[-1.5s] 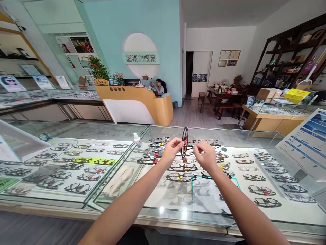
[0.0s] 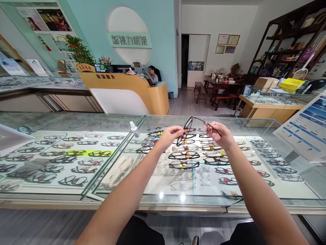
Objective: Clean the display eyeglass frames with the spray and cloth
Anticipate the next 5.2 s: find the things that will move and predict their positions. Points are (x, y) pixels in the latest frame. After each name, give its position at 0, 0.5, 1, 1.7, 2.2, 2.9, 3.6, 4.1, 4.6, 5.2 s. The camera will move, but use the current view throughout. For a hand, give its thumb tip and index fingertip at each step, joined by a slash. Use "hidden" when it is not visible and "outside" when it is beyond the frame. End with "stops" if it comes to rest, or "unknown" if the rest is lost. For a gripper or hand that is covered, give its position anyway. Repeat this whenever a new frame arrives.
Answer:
black eyeglass frames with red tag: (186, 130) (190, 134) (189, 131) (187, 130) (195, 130) (196, 130) (201, 126) (197, 129) (189, 134) (190, 134)
small white spray bottle: (134, 129) (134, 129) (134, 129) (134, 129) (134, 129) (132, 128) (173, 125) (175, 131) (179, 133) (180, 133)
left hand: (185, 130)/(184, 133) (190, 135)/(188, 137) (189, 133)/(188, 134) (189, 133)/(187, 133) (172, 122)/(168, 113) (143, 125)/(134, 125) (175, 120)/(176, 123) (176, 122)/(180, 128) (181, 125)/(183, 134) (182, 126)/(184, 135)
right hand: (212, 125)/(212, 130) (192, 135)/(194, 130) (197, 137)/(197, 123) (186, 141)/(188, 131) (189, 139)/(188, 130) (191, 138)/(188, 130) (197, 132)/(192, 128) (195, 132)/(190, 131) (188, 140)/(181, 142) (189, 140)/(182, 141)

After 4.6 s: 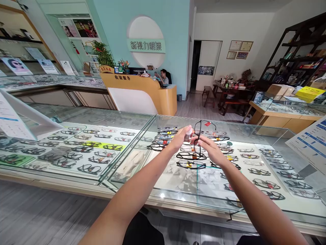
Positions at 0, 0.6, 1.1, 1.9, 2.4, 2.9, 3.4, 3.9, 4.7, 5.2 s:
black eyeglass frames with red tag: (199, 135) (200, 135) (207, 132) (207, 131) (207, 131) (208, 131) (208, 131) (218, 127) stops
small white spray bottle: (189, 133) (190, 133) (192, 134) (189, 132) (146, 118) (144, 124) (146, 127) stops
beige cleaning cloth: (129, 166) (129, 166) (129, 166) (129, 166) (129, 166) (132, 167) (135, 168) (156, 152) (204, 140) (204, 142)
left hand: (192, 125)/(192, 135) (193, 126)/(193, 135) (195, 129)/(194, 138) (195, 129)/(192, 136) (150, 118)/(149, 119) (152, 126)/(147, 125) (146, 157)/(139, 153) (151, 140)/(147, 149) (197, 143)/(201, 143) (197, 143)/(202, 142)
right hand: (198, 140)/(190, 142) (199, 140)/(191, 141) (206, 133)/(198, 133) (206, 133)/(199, 133) (207, 133)/(199, 132) (207, 133)/(200, 132) (207, 134)/(200, 132) (216, 129)/(209, 127) stops

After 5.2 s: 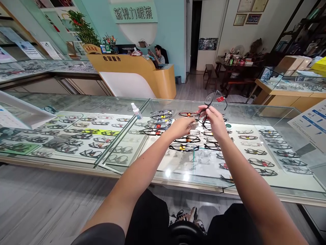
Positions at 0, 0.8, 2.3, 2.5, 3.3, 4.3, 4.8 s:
black eyeglass frames with red tag: (208, 108) (208, 107) (203, 108) (203, 108) (201, 108) stops
beige cleaning cloth: (194, 125) (189, 115) (190, 125) (190, 126) (188, 123) (187, 120) (185, 125)
left hand: (189, 126)/(195, 125) (188, 118)/(190, 118) (198, 116)/(193, 117) (199, 117)/(197, 120) (199, 117)/(195, 120) (202, 120)/(199, 126) (195, 113)/(200, 119)
right hand: (206, 109)/(198, 109) (206, 109)/(199, 108) (200, 113)/(193, 111) stops

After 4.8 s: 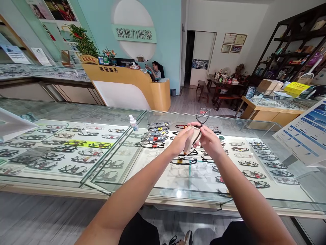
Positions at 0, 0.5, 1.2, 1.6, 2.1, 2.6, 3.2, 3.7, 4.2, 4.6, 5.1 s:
beige cleaning cloth: (191, 140) (190, 140) (193, 135) (192, 134) (191, 141) (190, 133) (191, 133) (192, 134) (192, 134) (192, 133) (190, 131)
left hand: (196, 128)/(199, 133) (198, 128)/(197, 134) (201, 137)/(201, 132) (202, 135)/(200, 128) (196, 127)/(197, 130) (200, 133)/(194, 133) (200, 133)/(196, 134) (200, 135)/(194, 136) (201, 135)/(196, 136) (201, 135)/(196, 135) (199, 132)/(193, 133)
right hand: (200, 128)/(192, 126) (197, 130)/(188, 129) (202, 125)/(193, 128) (200, 126)/(193, 127) (200, 127)/(195, 127) (199, 130)/(206, 127) (200, 130)/(207, 128) (201, 130)/(207, 126) (201, 130)/(207, 129) (201, 130)/(208, 131) (200, 133)/(210, 131)

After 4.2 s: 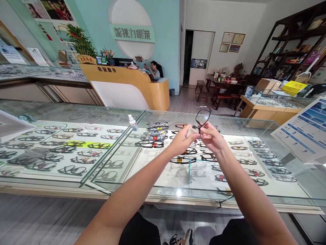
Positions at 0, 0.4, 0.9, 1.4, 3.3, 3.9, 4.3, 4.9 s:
black eyeglass frames with red tag: (200, 126) (200, 126) (198, 123) (193, 120) (192, 122) (197, 124) (197, 126) (192, 129)
beige cleaning cloth: (191, 133) (191, 132) (189, 130) (186, 129) (184, 133) (189, 131) (187, 137) (184, 131)
left hand: (200, 134)/(196, 135) (200, 134)/(196, 134) (198, 131)/(193, 132) (194, 126)/(189, 129) (190, 123)/(187, 129) (199, 131)/(194, 130) (193, 125)/(195, 131) (183, 117)/(191, 122)
right hand: (200, 129)/(206, 128) (200, 129)/(208, 130) (200, 132)/(209, 130) (195, 135)/(206, 132) unknown

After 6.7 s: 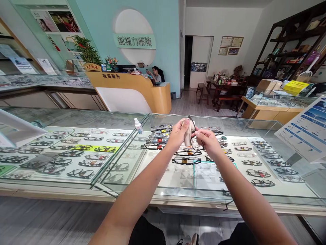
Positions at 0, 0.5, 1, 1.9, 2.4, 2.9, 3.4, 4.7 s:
black eyeglass frames with red tag: (195, 133) (196, 132) (194, 133) (194, 134) (194, 133) (202, 127) stops
beige cleaning cloth: (187, 133) (188, 132) (188, 133) (188, 133) (187, 133) (194, 130) (194, 127) (181, 124)
left hand: (190, 120)/(192, 125) (196, 127)/(195, 125) (196, 126)/(193, 130) (196, 130)/(193, 129) (186, 118)/(191, 128) (196, 125)/(198, 128) (195, 124)/(199, 123) (189, 123)/(189, 122)
right hand: (195, 132)/(192, 138) (196, 132)/(193, 136) (192, 136)/(197, 142) (194, 136)/(193, 141) (197, 132)/(194, 137) (204, 126)/(200, 130) stops

